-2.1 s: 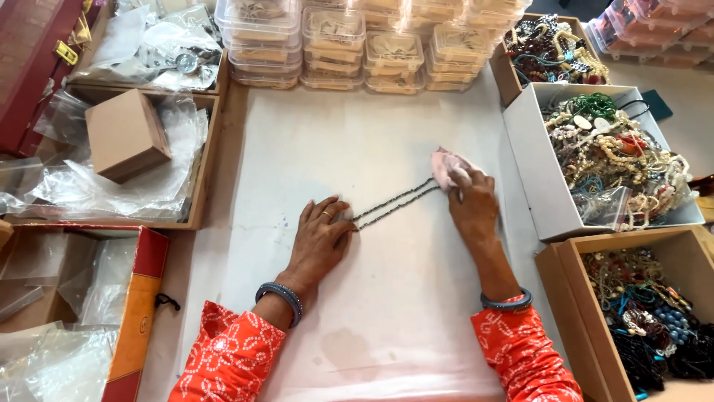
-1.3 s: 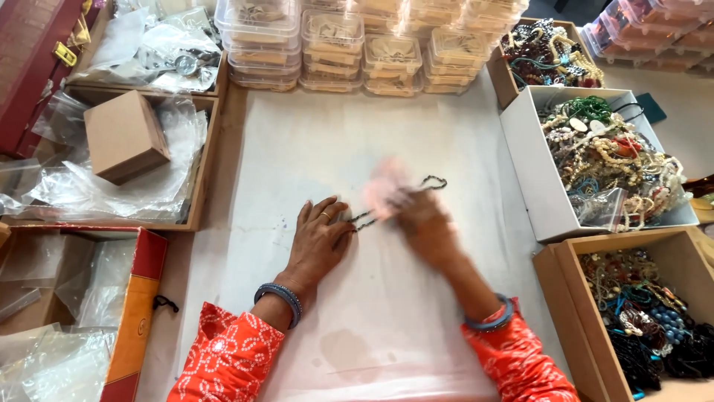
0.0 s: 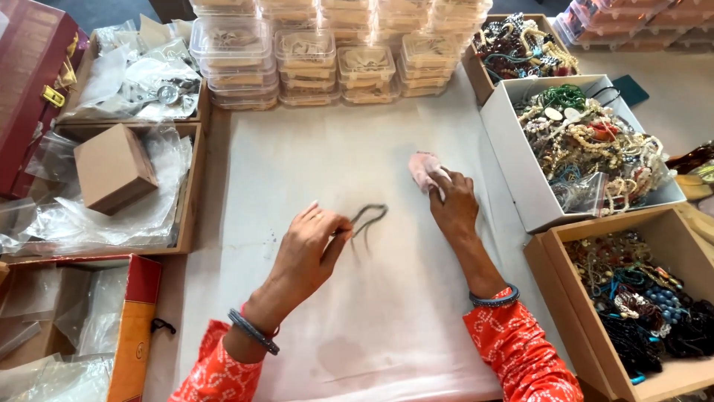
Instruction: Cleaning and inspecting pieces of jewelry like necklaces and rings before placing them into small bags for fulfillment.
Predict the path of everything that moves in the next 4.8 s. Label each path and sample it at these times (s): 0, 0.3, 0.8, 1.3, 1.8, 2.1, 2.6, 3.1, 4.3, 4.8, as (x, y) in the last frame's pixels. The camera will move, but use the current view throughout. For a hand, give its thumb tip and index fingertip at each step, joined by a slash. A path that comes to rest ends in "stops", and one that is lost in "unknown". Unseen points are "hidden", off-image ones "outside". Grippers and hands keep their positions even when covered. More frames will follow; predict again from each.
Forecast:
dark beaded necklace: (369, 216) (355, 240) (377, 209) (360, 227) (356, 232) (354, 217) (346, 216) (354, 214) (328, 227) (361, 212)
pink cloth: (426, 171) (424, 171) (425, 165) (361, 184) (345, 201) (404, 182) (356, 189) (406, 176) (343, 208) (439, 173)
left hand: (345, 228)/(342, 227) (396, 178)/(401, 171) (373, 285)/(376, 250) (336, 284)/(336, 266) (331, 278)/(331, 267) (308, 235)/(305, 237) (315, 249)/(311, 227) (308, 252)/(310, 241) (305, 249)/(308, 239) (321, 228)/(315, 215)
right hand: (433, 188)/(433, 175) (433, 188)/(433, 175) (433, 183)/(431, 167) (378, 195)/(372, 182) (366, 220)/(357, 205) (415, 203)/(411, 190) (370, 209)/(368, 188) (409, 196)/(406, 180) (361, 229)/(352, 216) (444, 191)/(442, 175)

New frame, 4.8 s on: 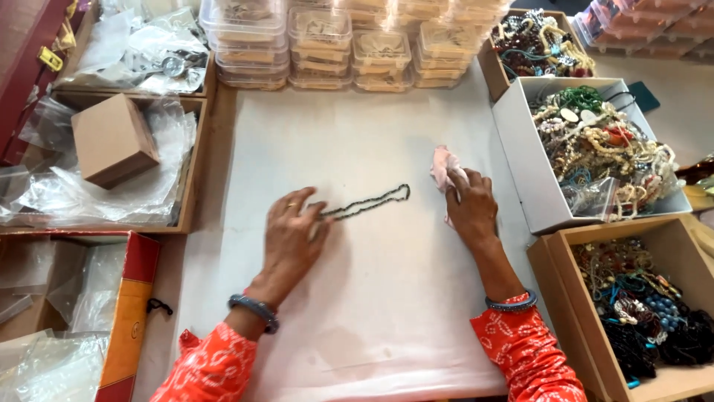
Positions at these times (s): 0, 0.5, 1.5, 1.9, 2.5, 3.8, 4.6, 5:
dark beaded necklace: (367, 204) (343, 213) (382, 204) (408, 195) (395, 192) (398, 194) (371, 211) (366, 238)
pink cloth: (446, 170) (447, 175) (446, 174) (351, 203) (352, 205) (347, 204) (446, 177) (445, 176)
left hand: (326, 218)/(320, 206) (403, 197)/(403, 193) (331, 240)/(333, 214) (331, 242)/(332, 229) (330, 241)/(331, 232) (328, 244)/(333, 231) (325, 229)/(322, 226) (404, 186)/(406, 181)
right hand: (451, 188)/(450, 172) (452, 193)/(451, 175) (445, 188)/(450, 172) (359, 227)/(352, 205) (360, 239)/(348, 229) (363, 229)/(354, 213) (448, 188)/(449, 174) (447, 187)/(449, 174)

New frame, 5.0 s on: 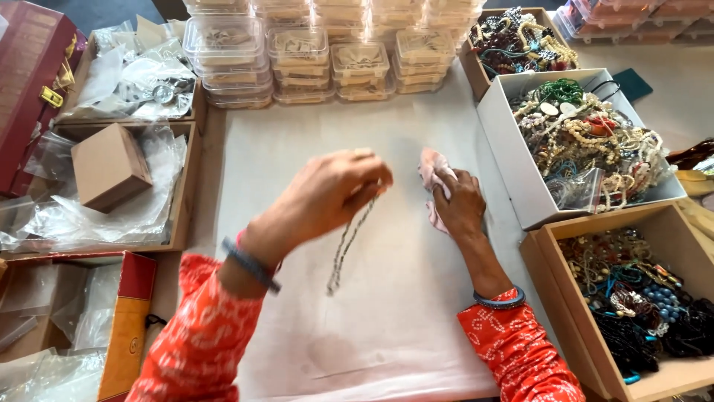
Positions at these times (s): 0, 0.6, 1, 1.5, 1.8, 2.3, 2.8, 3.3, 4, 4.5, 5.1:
dark beaded necklace: (348, 240) (375, 194) (364, 201) (362, 194) (350, 205) (359, 199) (369, 180) (374, 189) (373, 198) (363, 206) (369, 203)
pink cloth: (435, 175) (433, 173) (432, 174) (321, 224) (394, 162) (373, 174) (402, 168) (408, 167) (405, 167) (373, 173) (401, 162)
left hand: (382, 187)/(383, 182) (391, 282)/(399, 244) (352, 267)/(351, 261) (323, 274)/(319, 244) (322, 274)/(323, 252) (315, 269)/(315, 255) (366, 243)/(364, 206) (339, 219)/(344, 209) (329, 205)/(322, 212) (344, 244)/(341, 226) (337, 251)/(339, 233)
right hand: (438, 186)/(438, 173) (436, 187)/(436, 172) (437, 187)/(437, 172) (340, 250)/(324, 232) (405, 176)/(401, 164) (383, 190)/(380, 175) (411, 178)/(409, 164) (417, 177)/(414, 164) (414, 177)/(413, 164) (388, 198)/(383, 177) (415, 185)/(408, 165)

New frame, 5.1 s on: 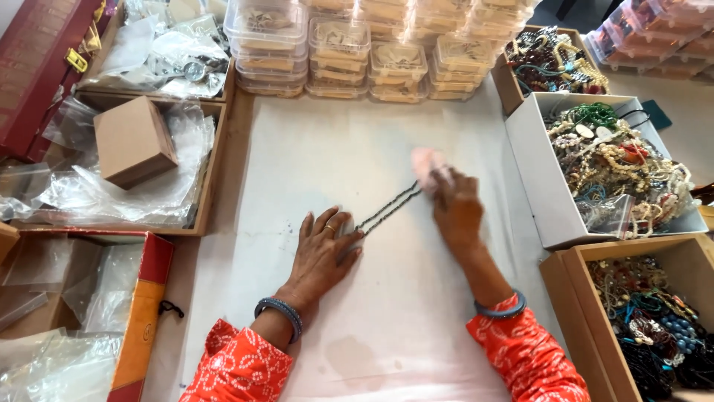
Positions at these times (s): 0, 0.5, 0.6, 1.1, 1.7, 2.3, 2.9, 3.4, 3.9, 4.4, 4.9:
dark beaded necklace: (392, 207) (392, 210) (397, 208) (377, 219) (396, 211) (348, 221) (389, 205) (421, 191) (375, 211) (393, 208) (392, 208)
pink cloth: (428, 169) (426, 170) (441, 166) (383, 195) (451, 161) (452, 166) (464, 156) (367, 197) (396, 181) (452, 168) (497, 179)
left hand: (358, 252)/(361, 234) (357, 250)/(358, 242) (357, 250)/(357, 243) (353, 247)/(354, 240) (370, 220)/(366, 212) (420, 193)/(417, 189) (333, 218)/(336, 211) (344, 240)/(347, 231) (346, 237)/(349, 231) (342, 238)/(342, 231) (343, 235)/(340, 227)
right hand: (439, 193)/(435, 172) (432, 191)/(430, 174) (445, 186)/(444, 170) (398, 216)/(391, 198) (456, 178)/(458, 168) (456, 180)/(457, 170) (464, 172)/(471, 160) (381, 224)/(373, 204) (405, 212)/(397, 192) (455, 186)/(460, 168) (519, 176)/(510, 174)

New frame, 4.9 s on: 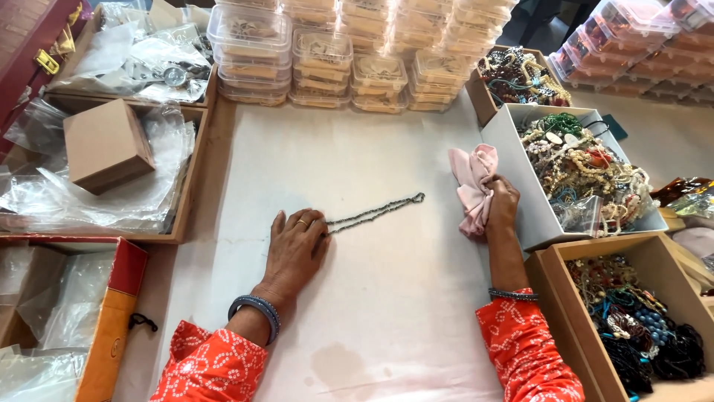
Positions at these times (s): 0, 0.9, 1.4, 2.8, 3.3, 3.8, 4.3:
dark beaded necklace: (374, 213) (369, 211) (373, 238) (356, 224) (354, 229) (357, 227) (365, 229)
pink cloth: (473, 186) (427, 180) (429, 183) (361, 158) (350, 184) (428, 184) (427, 186)
left hand: (326, 239)/(323, 232) (323, 238)/(323, 222) (393, 203)/(382, 199) (345, 295)/(344, 276) (347, 296)/(345, 279) (319, 253)/(318, 245) (379, 185)/(385, 175)
right hand: (493, 183)/(484, 181) (437, 197)/(434, 181) (440, 196)/(436, 183) (375, 176)/(371, 163) (364, 201)/(359, 185) (430, 200)/(431, 189) (430, 199)/(430, 190)

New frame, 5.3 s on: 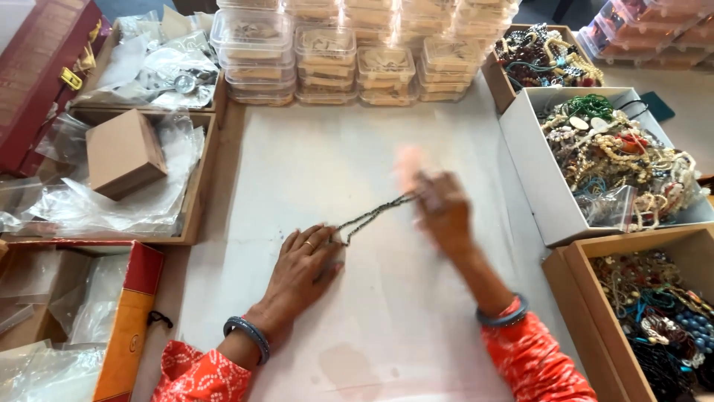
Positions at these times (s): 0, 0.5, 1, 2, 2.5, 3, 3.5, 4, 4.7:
dark beaded necklace: (375, 213) (378, 216) (362, 224) (362, 229) (382, 217) (387, 216) (345, 231) (383, 201) (377, 227)
pink cloth: (412, 171) (442, 172) (377, 197) (385, 200) (442, 174) (442, 175) (442, 175) (442, 174) (392, 185)
left hand: (337, 265)/(339, 244) (333, 266)/(338, 248) (333, 266)/(337, 245) (334, 265)/(339, 245) (332, 265)/(336, 249) (336, 255)/(338, 247) (374, 190)/(377, 183) (366, 248)/(370, 218) (351, 282)/(356, 262)
right hand: (416, 193)/(415, 177) (439, 191)/(441, 176) (394, 219)/(386, 199) (395, 229)/(384, 210) (445, 195)/(446, 176) (452, 193)/(448, 177) (451, 192)/(448, 176) (449, 192)/(446, 174) (413, 210)/(402, 189)

